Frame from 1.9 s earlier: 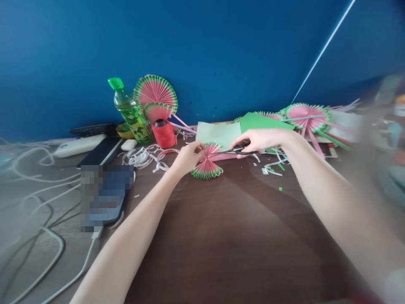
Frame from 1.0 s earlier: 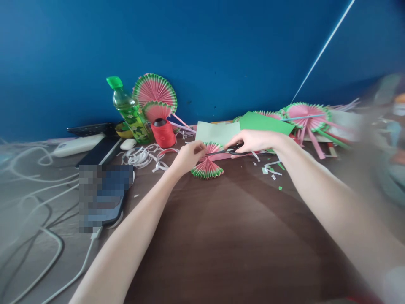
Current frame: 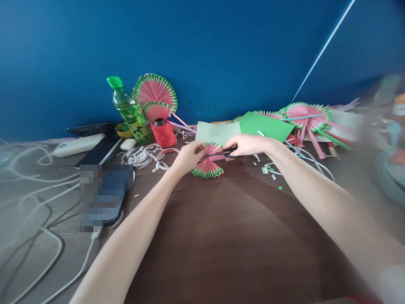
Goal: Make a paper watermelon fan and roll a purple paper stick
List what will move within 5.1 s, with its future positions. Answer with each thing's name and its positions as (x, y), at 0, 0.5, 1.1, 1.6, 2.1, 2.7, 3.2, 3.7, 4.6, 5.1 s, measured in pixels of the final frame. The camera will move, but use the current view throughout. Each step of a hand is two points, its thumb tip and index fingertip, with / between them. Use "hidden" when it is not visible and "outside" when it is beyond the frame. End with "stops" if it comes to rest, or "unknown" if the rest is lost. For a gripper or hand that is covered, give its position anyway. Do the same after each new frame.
black-handled scissors: (225, 153) (225, 153) (242, 136) (258, 144) stops
left hand: (206, 152)/(206, 154) (204, 151)/(205, 153) (189, 152)/(190, 158) (194, 153)/(192, 158) (202, 149)/(201, 154) (211, 156)/(207, 158) stops
right hand: (230, 157)/(217, 155) (227, 159)/(216, 156) (248, 144)/(243, 137) (233, 140)/(229, 143) (209, 154)/(203, 155) (208, 151)/(210, 155) (214, 150)/(213, 155) (216, 149)/(217, 154) (213, 152)/(216, 155) (215, 150)/(214, 154)

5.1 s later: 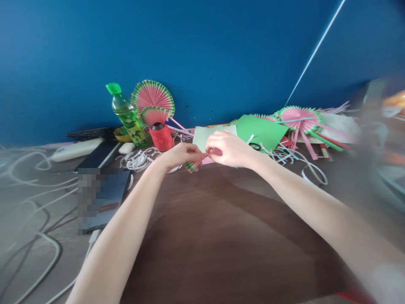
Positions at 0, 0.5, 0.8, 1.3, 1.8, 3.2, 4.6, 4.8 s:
left hand: (209, 157)/(202, 163) (210, 156)/(201, 162) (210, 157)/(202, 163) (211, 159)/(202, 165) (209, 160)/(201, 166) (206, 152)/(204, 155) (209, 150)/(209, 149) (208, 149)/(207, 150)
right hand: (212, 153)/(211, 157) (217, 152)/(219, 156) (208, 159)/(215, 159) (210, 158)/(217, 159) (213, 159)/(219, 160) (214, 144)/(214, 145) (207, 148)/(205, 152) (207, 153)/(203, 153)

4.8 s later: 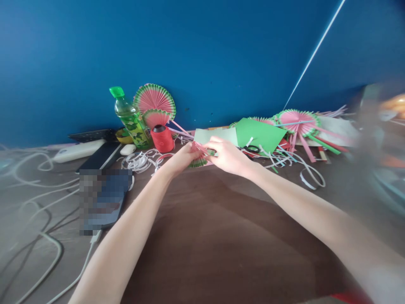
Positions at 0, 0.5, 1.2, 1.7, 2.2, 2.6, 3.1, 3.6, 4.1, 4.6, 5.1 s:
pink and green pleated paper fan: (199, 155) (199, 155) (199, 158) (206, 163) (210, 162) (210, 156) (216, 157) (216, 149) (214, 140) (221, 145) (218, 147)
white tape roll: (164, 162) (164, 162) (164, 162) (164, 162) (164, 162) (164, 162) (164, 162) (164, 162) (175, 158) (168, 126) (188, 116)
left hand: (208, 152)/(207, 152) (206, 149)/(205, 149) (207, 162)/(208, 152) (211, 174)/(210, 138) (213, 177)/(225, 146) (214, 164)/(213, 160) (220, 163)/(226, 162) (219, 154)/(221, 153) (180, 172)/(177, 166) (171, 138)/(173, 136) (192, 142)/(191, 130)
right hand: (207, 156)/(203, 155) (212, 157)/(204, 159) (210, 152)/(203, 152) (210, 160)/(210, 158) (213, 159)/(215, 157) (211, 147)/(213, 148) (210, 146)/(214, 149) (212, 143)/(217, 143) (219, 140)/(213, 137) (225, 136)/(213, 134) (214, 143)/(204, 141)

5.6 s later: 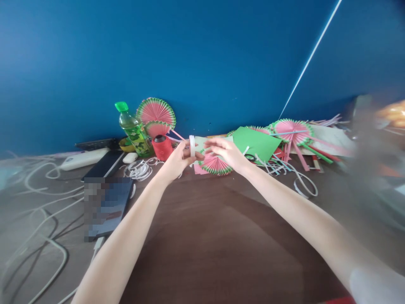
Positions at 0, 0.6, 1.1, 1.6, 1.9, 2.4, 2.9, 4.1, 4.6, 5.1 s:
white tape roll: (192, 146) (182, 145) (186, 151) (197, 160) (197, 159) (198, 161) (198, 160) (196, 159) (200, 159) (198, 167)
left hand: (198, 159)/(198, 147) (184, 146)/(184, 142) (192, 167)/(195, 152) (197, 176)/(209, 162) (204, 174)/(211, 158) (204, 170)/(207, 166) (201, 164)/(203, 163) (199, 159)/(200, 160) (206, 161)/(203, 151) (206, 161)/(206, 159)
right hand: (210, 149)/(204, 144) (204, 157)/(202, 156) (210, 154)/(200, 153) (201, 157)/(195, 150) (204, 154)/(198, 148) (208, 148)/(212, 148) (208, 147)/(212, 147) (202, 157)/(204, 156) (212, 142)/(215, 139) (212, 144)/(214, 141)

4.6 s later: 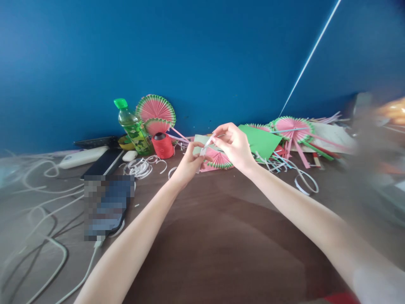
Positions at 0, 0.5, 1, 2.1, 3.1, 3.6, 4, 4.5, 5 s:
pink and green pleated paper fan: (218, 158) (218, 158) (218, 158) (218, 158) (202, 160) (200, 155) (202, 161) (202, 153) (207, 153)
white tape roll: (201, 155) (199, 164) (200, 171) (182, 172) (171, 171) stops
strip of white tape: (208, 143) (207, 146) (210, 148) (223, 149) (231, 165) (233, 174) (224, 163) (214, 167) (213, 169)
left hand: (206, 157)/(203, 148) (207, 157)/(206, 156) (210, 159)/(210, 165) (186, 176)/(184, 179) (201, 159)/(199, 158) (198, 154)/(199, 152) (204, 160)/(209, 159) (208, 167)/(212, 149) (209, 170)/(214, 152)
right hand: (213, 138)/(216, 135) (212, 140)/(215, 137) (212, 140)/(217, 137) (220, 156)/(226, 159) (214, 137)/(209, 153) (218, 167)/(207, 166) (217, 153)/(205, 146) (207, 161)/(201, 150) (205, 161)/(210, 153)

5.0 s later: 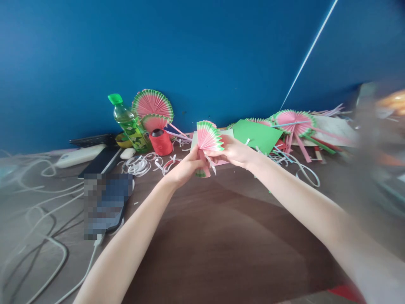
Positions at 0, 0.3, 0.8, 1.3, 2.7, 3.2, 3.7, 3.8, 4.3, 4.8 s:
pink and green pleated paper fan: (206, 149) (189, 143) (180, 150) (186, 151) (197, 156) (197, 165) (196, 159) (199, 163) (205, 164) (207, 163)
strip of white tape: (212, 165) (210, 165) (205, 143) (206, 144) (209, 114) (195, 134) (203, 134) (202, 136) (205, 145) (207, 150)
left hand: (208, 166)/(213, 148) (193, 145)/(195, 141) (195, 147)/(191, 145) (196, 148)/(194, 147) (201, 160)/(209, 146) (207, 154)/(210, 149) (202, 148)/(201, 146) (202, 148)/(200, 147) (206, 148)/(202, 147) (208, 151)/(203, 147)
right hand: (204, 157)/(208, 148) (205, 153)/(203, 146) (203, 141)/(209, 133) (203, 142)/(210, 133) (213, 134)/(223, 102) (205, 151)/(200, 122) (203, 149)/(201, 133) (201, 149)/(203, 132) (204, 143)/(214, 134) (203, 139)/(213, 138)

